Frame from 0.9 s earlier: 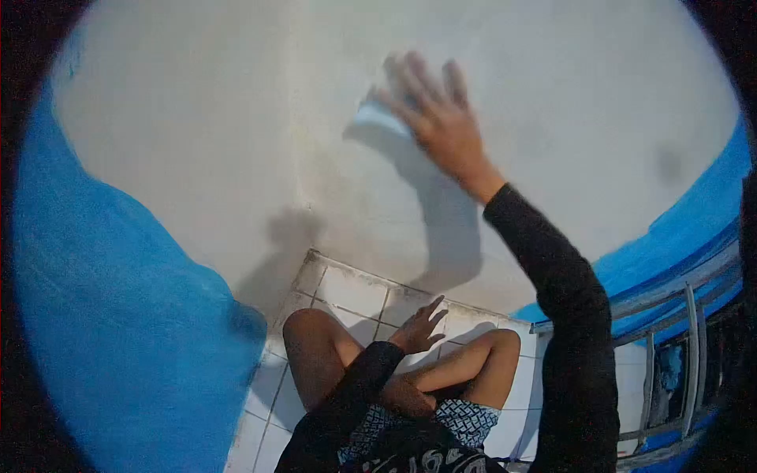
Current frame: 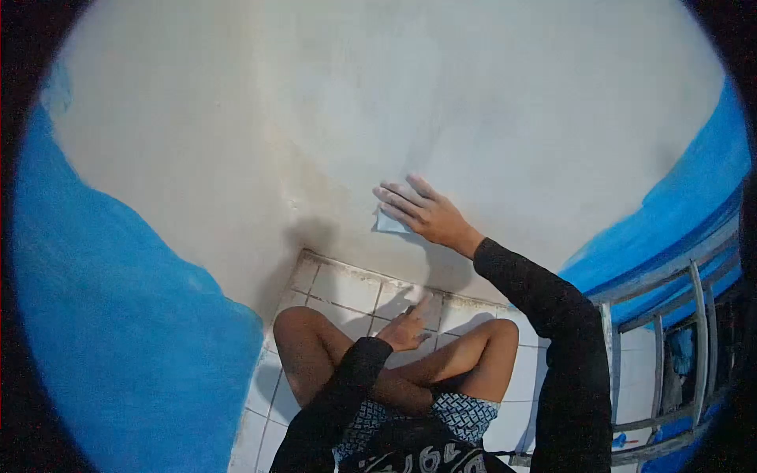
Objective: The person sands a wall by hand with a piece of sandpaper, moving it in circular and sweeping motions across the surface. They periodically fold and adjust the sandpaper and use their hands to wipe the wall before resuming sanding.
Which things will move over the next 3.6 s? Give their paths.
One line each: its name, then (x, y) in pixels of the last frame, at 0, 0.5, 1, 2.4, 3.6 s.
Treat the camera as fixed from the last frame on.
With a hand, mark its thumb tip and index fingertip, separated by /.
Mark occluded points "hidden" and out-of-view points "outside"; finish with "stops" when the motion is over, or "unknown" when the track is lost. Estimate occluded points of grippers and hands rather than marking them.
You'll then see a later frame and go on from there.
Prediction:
light blue sandpaper piece: (393, 218) (445, 86) (427, 236) (517, 184) (493, 131)
left hand: (427, 337)/(429, 318) (430, 334)/(436, 315) (397, 282)/(396, 271) (473, 225)/(463, 212) (460, 152)/(466, 120)
right hand: (404, 221)/(381, 203) (474, 93)/(450, 62) (442, 248)/(432, 224) (521, 188)/(520, 174) (493, 141)/(491, 114)

